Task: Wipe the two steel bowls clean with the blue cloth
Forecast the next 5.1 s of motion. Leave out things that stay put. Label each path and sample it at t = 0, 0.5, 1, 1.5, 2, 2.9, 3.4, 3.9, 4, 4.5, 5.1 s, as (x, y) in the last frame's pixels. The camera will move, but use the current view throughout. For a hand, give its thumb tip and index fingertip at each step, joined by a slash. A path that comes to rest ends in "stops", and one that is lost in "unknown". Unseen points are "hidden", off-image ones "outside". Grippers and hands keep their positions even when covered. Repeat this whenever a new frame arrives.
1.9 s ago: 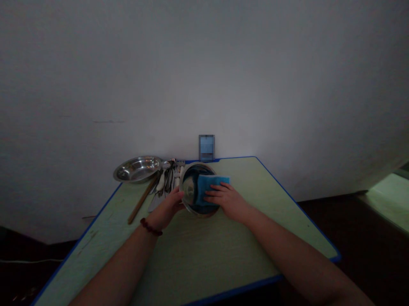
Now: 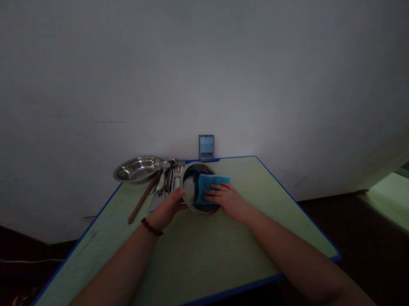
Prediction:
left hand: (186, 190)/(196, 189) (188, 191)/(197, 186) (193, 196)/(197, 184) (196, 199)/(199, 184) (198, 201)/(198, 185) (196, 199)/(199, 184) (193, 197)/(197, 185) (190, 196)/(194, 185) (190, 196)/(193, 185) (189, 194)/(193, 185) (188, 192)/(193, 185)

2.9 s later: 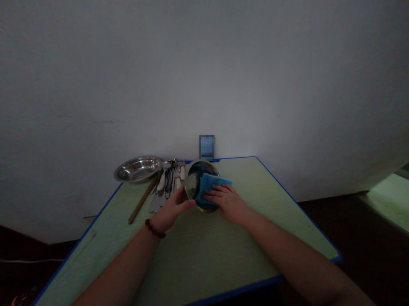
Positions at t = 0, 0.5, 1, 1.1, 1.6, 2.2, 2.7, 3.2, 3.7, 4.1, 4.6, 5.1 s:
left hand: (197, 200)/(200, 185) (194, 198)/(198, 185) (191, 197)/(195, 185) (191, 197)/(194, 186) (190, 195)/(194, 186) (189, 193)/(194, 186) (189, 194)/(194, 186) (190, 194)/(195, 186) (191, 195)/(195, 185) (194, 196)/(197, 186) (198, 198)/(201, 186) (199, 198)/(201, 185)
right hand: (217, 204)/(203, 198) (216, 203)/(203, 199) (217, 202)/(204, 199) (217, 202)/(204, 199) (216, 202)/(204, 199) (215, 202)/(204, 199) (216, 202)/(204, 200) (216, 201)/(204, 198) (217, 202)/(203, 196) (217, 201)/(203, 192) (217, 199)/(205, 187) (218, 198)/(205, 185)

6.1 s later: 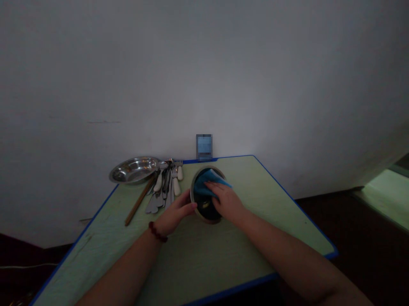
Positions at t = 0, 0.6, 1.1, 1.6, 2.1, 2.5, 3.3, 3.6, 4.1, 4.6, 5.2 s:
left hand: (198, 203)/(203, 188) (197, 203)/(202, 189) (196, 202)/(203, 191) (198, 203)/(204, 190) (203, 212)/(207, 190) (202, 211)/(207, 190) (197, 205)/(203, 188) (198, 204)/(202, 190) (204, 215)/(201, 184) (202, 211)/(204, 185) (200, 208)/(201, 187)
right hand: (214, 197)/(203, 183) (215, 197)/(202, 185) (213, 199)/(200, 187) (213, 200)/(198, 189) (212, 202)/(197, 190) stops

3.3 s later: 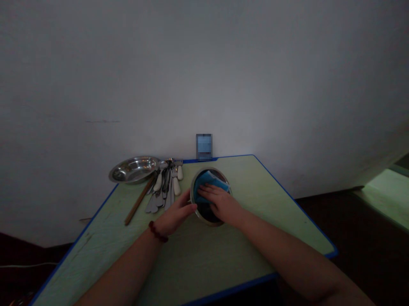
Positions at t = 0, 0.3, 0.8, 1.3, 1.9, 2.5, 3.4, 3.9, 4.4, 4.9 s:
left hand: (197, 204)/(203, 187) (197, 204)/(202, 189) (204, 214)/(200, 184) (202, 211)/(204, 185) (200, 207)/(201, 186) (202, 212)/(201, 185) (198, 206)/(203, 188) (196, 202)/(198, 191) (194, 200)/(197, 191) (194, 198)/(198, 191)

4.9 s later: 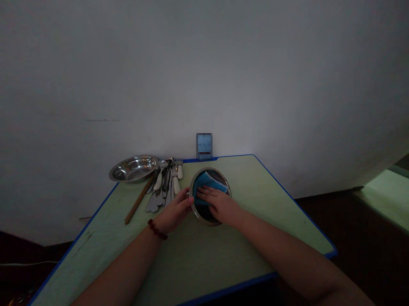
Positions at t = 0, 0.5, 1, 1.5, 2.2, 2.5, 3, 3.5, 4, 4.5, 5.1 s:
left hand: (194, 197)/(198, 190) (202, 215)/(203, 186) (201, 212)/(201, 185) (198, 206)/(201, 188) (201, 212)/(204, 187) (200, 210)/(202, 187) (199, 208)/(200, 188) (197, 206)/(199, 189) (196, 200)/(199, 188) (193, 198)/(199, 187) (198, 211)/(200, 187)

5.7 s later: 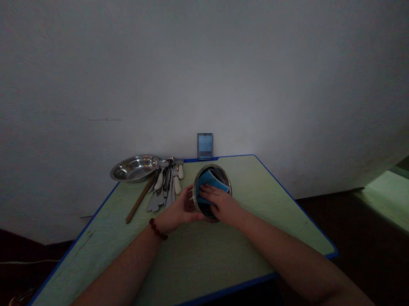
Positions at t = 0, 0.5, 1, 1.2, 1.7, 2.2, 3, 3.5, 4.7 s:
left hand: (202, 217)/(201, 186) (200, 209)/(201, 184) (197, 205)/(201, 186) (195, 204)/(200, 186) (194, 201)/(201, 186) (195, 205)/(202, 186) (200, 216)/(203, 185) (200, 213)/(201, 184) (194, 204)/(200, 186)

